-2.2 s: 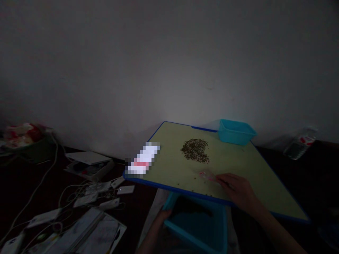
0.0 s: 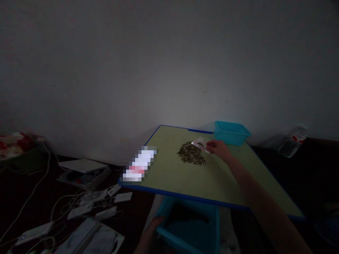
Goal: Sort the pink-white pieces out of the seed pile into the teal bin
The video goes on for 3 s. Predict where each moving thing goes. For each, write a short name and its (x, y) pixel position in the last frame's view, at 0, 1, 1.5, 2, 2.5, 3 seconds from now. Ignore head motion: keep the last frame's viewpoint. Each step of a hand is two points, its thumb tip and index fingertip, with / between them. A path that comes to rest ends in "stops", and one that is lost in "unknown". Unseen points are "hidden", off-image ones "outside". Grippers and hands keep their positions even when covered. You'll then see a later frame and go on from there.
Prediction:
clear plastic scraper with pink-white pattern: (200, 145) (193, 150) (192, 154) (193, 156) (194, 158) (193, 159)
left hand: (163, 213)/(168, 215) (156, 212)/(162, 214) stops
right hand: (207, 147)/(205, 146) (199, 152)/(197, 152) (198, 155)/(196, 155) (198, 157)/(197, 156) (198, 160)/(196, 158) (198, 161)/(197, 159)

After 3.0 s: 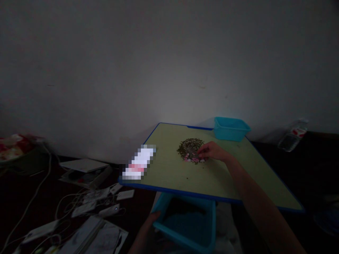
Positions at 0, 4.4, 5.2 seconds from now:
clear plastic scraper with pink-white pattern: (193, 155) (195, 162) (194, 163)

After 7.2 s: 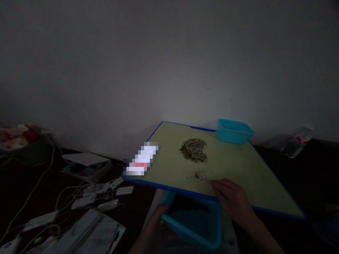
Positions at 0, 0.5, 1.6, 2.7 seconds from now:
clear plastic scraper with pink-white pattern: (203, 177) (199, 188) (200, 194) (216, 163)
right hand: (216, 186)/(207, 184) (216, 199)/(206, 197) (214, 197)/(206, 196) (229, 168)/(225, 166)

